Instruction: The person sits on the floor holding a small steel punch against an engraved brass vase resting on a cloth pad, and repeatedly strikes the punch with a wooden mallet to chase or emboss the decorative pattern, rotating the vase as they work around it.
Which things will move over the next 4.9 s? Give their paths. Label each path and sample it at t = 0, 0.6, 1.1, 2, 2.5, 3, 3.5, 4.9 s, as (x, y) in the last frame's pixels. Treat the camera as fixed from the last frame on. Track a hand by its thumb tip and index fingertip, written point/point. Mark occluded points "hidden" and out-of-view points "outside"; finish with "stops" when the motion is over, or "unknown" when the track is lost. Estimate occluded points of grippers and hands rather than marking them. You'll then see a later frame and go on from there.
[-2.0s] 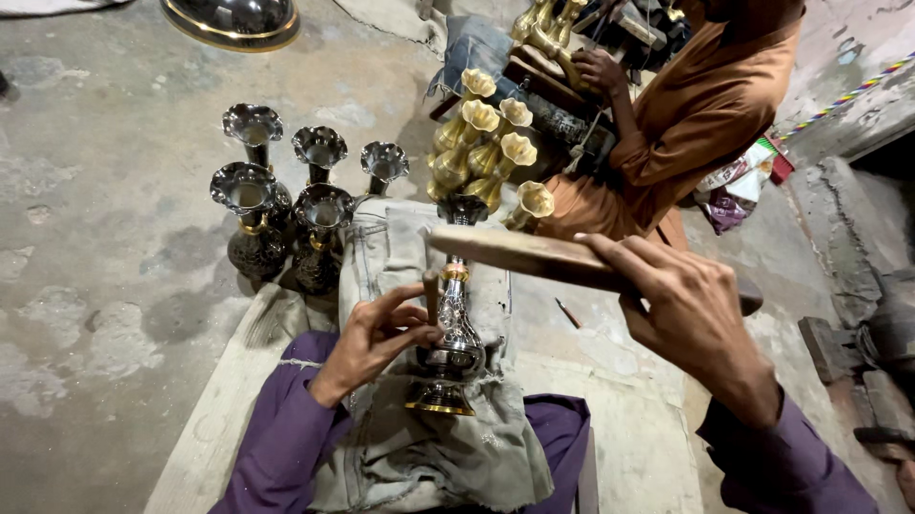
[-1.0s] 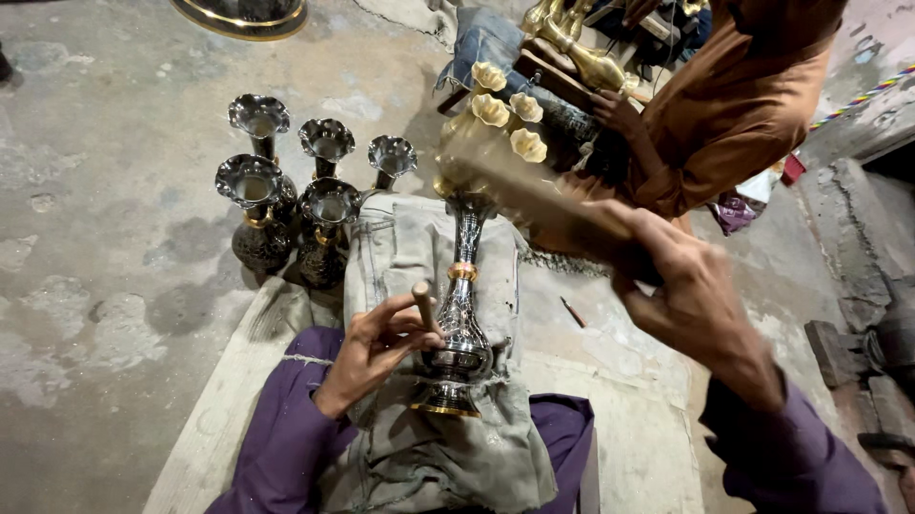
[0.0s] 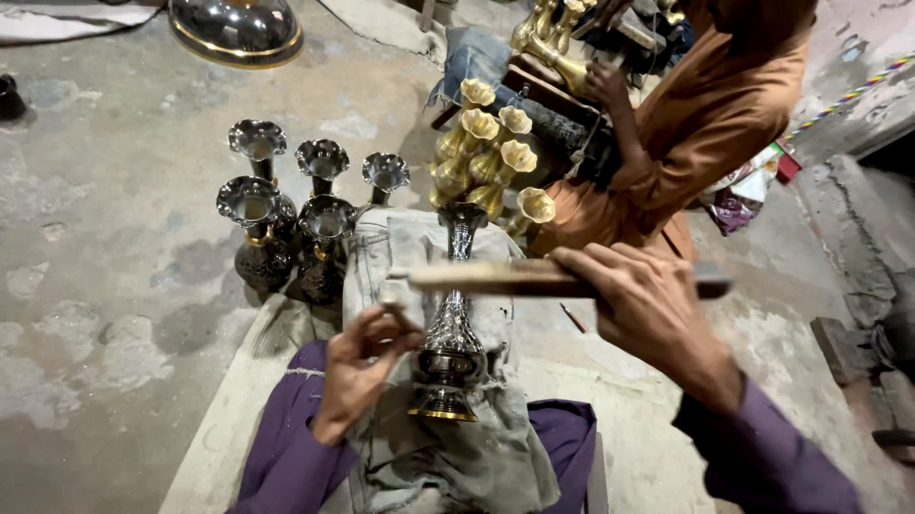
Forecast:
long wooden mallet stick: (569, 278) (489, 295) (484, 305) (524, 386) (543, 390) (539, 387) (524, 421) (544, 391)
small steel punch: (402, 320) (387, 411) (399, 429) (430, 312) (452, 358) (453, 367) (455, 365) (439, 372)
engraved black brass vase: (452, 321) (440, 319) (431, 323) (403, 351) stops
left hand: (410, 337)/(407, 306) (386, 421)/(395, 389) (385, 416)/(412, 383) (439, 350)/(431, 292) (438, 383)/(454, 344) (430, 392)/(452, 355) (437, 386)/(459, 350) (420, 392)/(441, 359)
right hand: (597, 290)/(564, 250) (487, 324)/(466, 294) (483, 339)/(457, 303) (490, 433)/(498, 422) (519, 435)/(538, 411) (551, 422)/(562, 389) (521, 452)/(526, 401) (552, 424)/(558, 379)

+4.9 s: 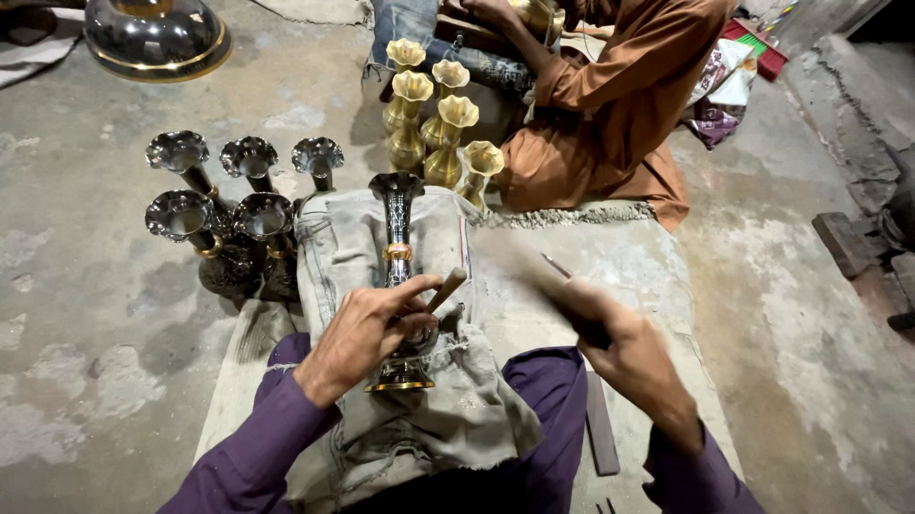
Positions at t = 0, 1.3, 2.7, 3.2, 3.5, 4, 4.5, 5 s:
long wooden mallet stick: (565, 297) (575, 260) (560, 276) (557, 272) (551, 276) (572, 259) (554, 262) (555, 262)
small steel punch: (443, 293) (436, 286) (432, 286) (418, 287) (417, 283) (422, 292) (421, 286) (406, 293)
left hand: (427, 318)/(443, 278) (417, 317)/(434, 267) (418, 314)/(432, 264) (409, 320)/(417, 271) (409, 312)/(419, 267) (412, 320)/(428, 274) (409, 317)/(419, 272) (402, 324)/(403, 277)
right hand: (579, 329)/(578, 280) (588, 314)/(579, 255) (588, 305)/(565, 248) (584, 295)/(561, 243) (589, 309)/(562, 250) (581, 288)/(572, 238) (579, 285)/(549, 234) (581, 278)/(545, 235)

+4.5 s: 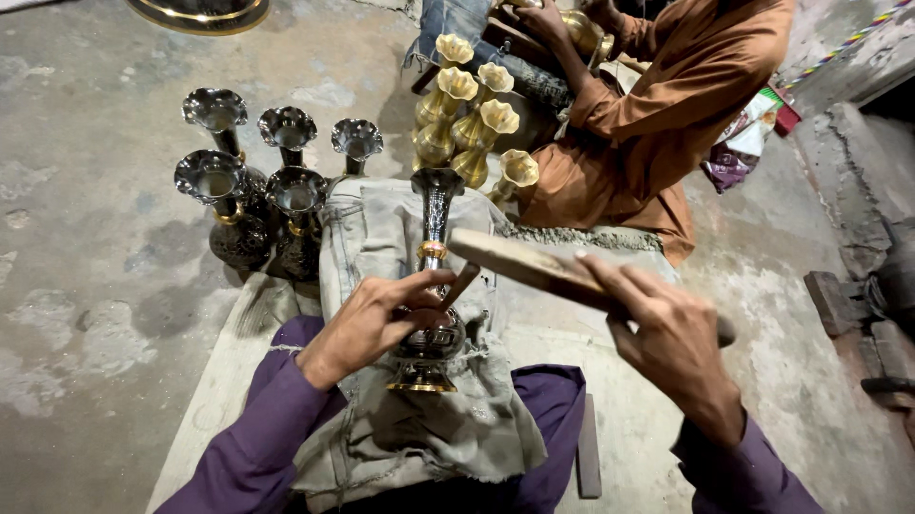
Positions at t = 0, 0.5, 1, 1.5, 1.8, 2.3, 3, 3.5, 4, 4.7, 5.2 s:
long wooden mallet stick: (589, 284) (592, 285) (588, 318) (584, 257) (582, 273) (581, 278) (582, 244) (574, 251) (560, 239) (565, 255) (567, 245)
small steel punch: (456, 288) (439, 293) (443, 283) (435, 287) (439, 288) (417, 301) (428, 289) (420, 287) (418, 291) (406, 299) (412, 287)
left hand: (439, 318)/(456, 274) (429, 324)/(440, 277) (427, 316)/(441, 265) (424, 319)/(439, 271) (426, 322)/(437, 274) (412, 329)/(413, 284) (414, 323)/(429, 274) (411, 326)/(421, 275) (412, 325)/(419, 278) (406, 324)/(410, 285) (406, 320)/(411, 273)
right hand: (610, 312)/(590, 256) (615, 305)/(588, 257) (610, 331)/(568, 280) (609, 293)/(587, 233) (605, 294)/(577, 242) (596, 286)/(568, 239) (610, 279)/(593, 227) (603, 268)/(560, 212) (596, 258)/(555, 202) (588, 253)/(542, 220) (601, 270)/(556, 199)

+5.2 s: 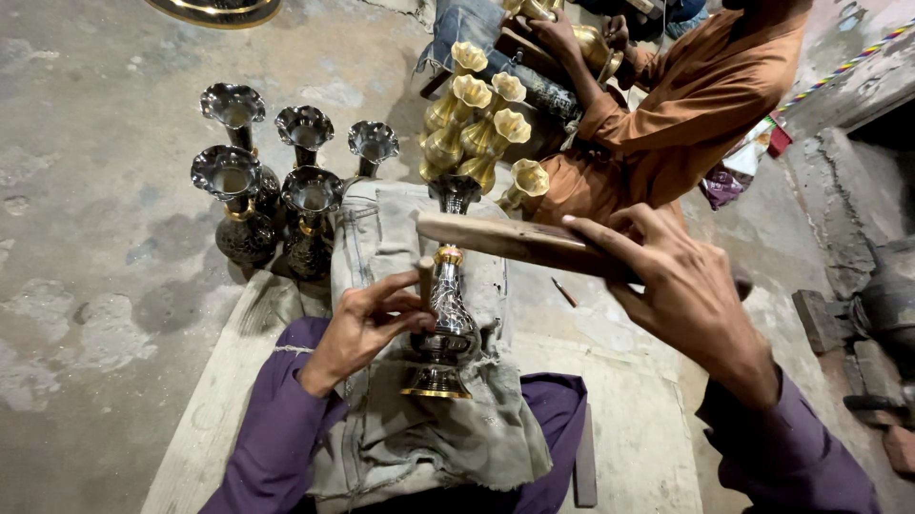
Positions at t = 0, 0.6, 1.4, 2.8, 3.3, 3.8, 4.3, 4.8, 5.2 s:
long wooden mallet stick: (579, 253) (553, 224) (569, 252) (489, 344) (569, 375) (548, 356) (541, 373) (541, 393) (588, 358)
small steel punch: (426, 287) (421, 296) (401, 307) (410, 419) (333, 319) (452, 299) (481, 326) (488, 342) (484, 343)
engraved black brass vase: (446, 296) (446, 296) (446, 296) (424, 297) (421, 334) stops
left hand: (419, 319)/(425, 273) (417, 326)/(421, 281) (409, 332)/(405, 292) (388, 405)/(409, 370) (338, 330)/(349, 316) (455, 344)/(451, 285) (467, 362)/(479, 314) (470, 370)/(492, 326) (467, 371)/(484, 330)
right hand: (609, 278)/(571, 210) (591, 262)/(558, 207) (582, 247)/(553, 202) (479, 369)/(459, 341) (502, 400)/(520, 383) (526, 409)/(532, 390) (528, 421)/(543, 379) (540, 424)/(550, 369) (582, 406)/(598, 346)

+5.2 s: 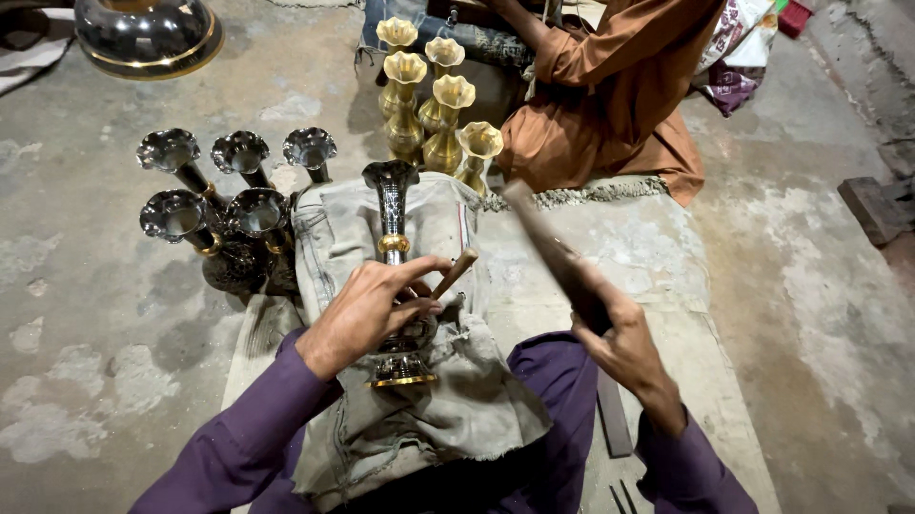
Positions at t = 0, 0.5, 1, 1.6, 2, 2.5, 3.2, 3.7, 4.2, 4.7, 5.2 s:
long wooden mallet stick: (569, 271) (553, 284) (563, 292) (540, 327) (568, 271) (570, 255) (554, 282) (577, 260) (548, 263) (543, 271) (559, 296)
small steel punch: (452, 276) (448, 274) (443, 292) (441, 274) (440, 280) (431, 283) (415, 274) (426, 279) (415, 285) (410, 300) (410, 281)
left hand: (440, 305)/(450, 264) (435, 307)/(441, 263) (426, 317)/(439, 279) (430, 307)/(439, 263) (426, 313)/(438, 267) (415, 313)/(425, 269) (407, 306)/(412, 262) (412, 312)/(424, 267) (404, 317)/(413, 272) (405, 325)/(408, 288) (401, 314)/(408, 268)
right hand: (574, 320)/(574, 256) (580, 312)/(567, 251) (588, 314)/(579, 268) (561, 350)/(541, 302) (585, 311)/(578, 255) (582, 304)/(568, 246) (584, 320)/(561, 260) (588, 291)/(581, 237) (576, 289)/(546, 235) (569, 286)/(536, 240) (583, 310)/(538, 263)

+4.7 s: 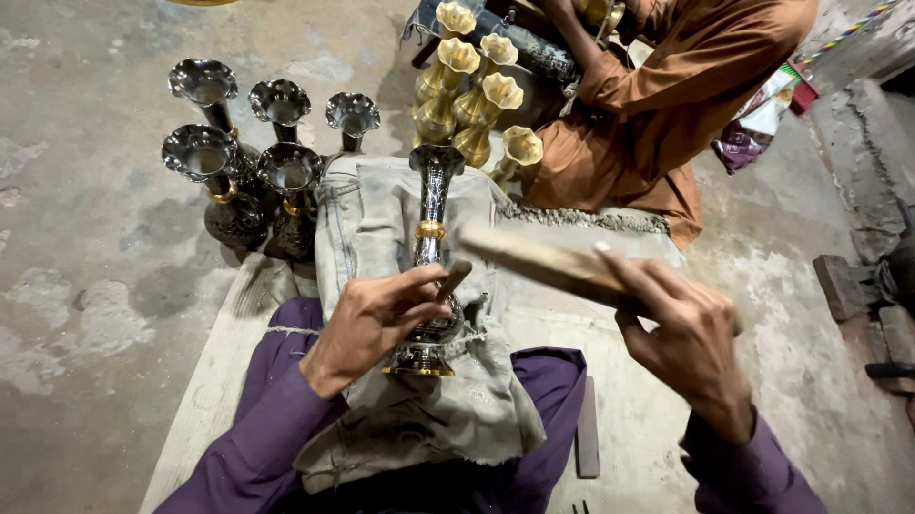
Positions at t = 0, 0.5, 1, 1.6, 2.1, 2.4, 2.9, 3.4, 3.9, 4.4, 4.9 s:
long wooden mallet stick: (598, 278) (592, 308) (609, 234) (603, 265) (600, 302) (629, 202) (591, 211) (580, 219) (596, 263) (581, 249) (571, 247)
small steel punch: (450, 281) (457, 261) (450, 267) (439, 280) (443, 259) (445, 270) (431, 274) (419, 292) (430, 273) (425, 283) (418, 285)
left hand: (439, 307)/(453, 268) (441, 293)/(456, 248) (435, 300)/(447, 251) (432, 313)/(442, 269) (427, 299)/(435, 250) (429, 303)/(443, 253) (423, 314)/(426, 263) (416, 325)/(419, 279) (414, 311)/(426, 263) (413, 320)/(423, 272) (412, 326)/(414, 277)
right hand: (617, 298)/(603, 245) (613, 326)/(579, 270) (624, 293)/(615, 227) (630, 284)/(605, 232) (623, 315)/(579, 261) (639, 285)/(637, 215) (612, 274)/(586, 198) (614, 272)/(589, 207) (617, 291)/(579, 232) (624, 281)/(579, 216) (617, 275)/(572, 209)

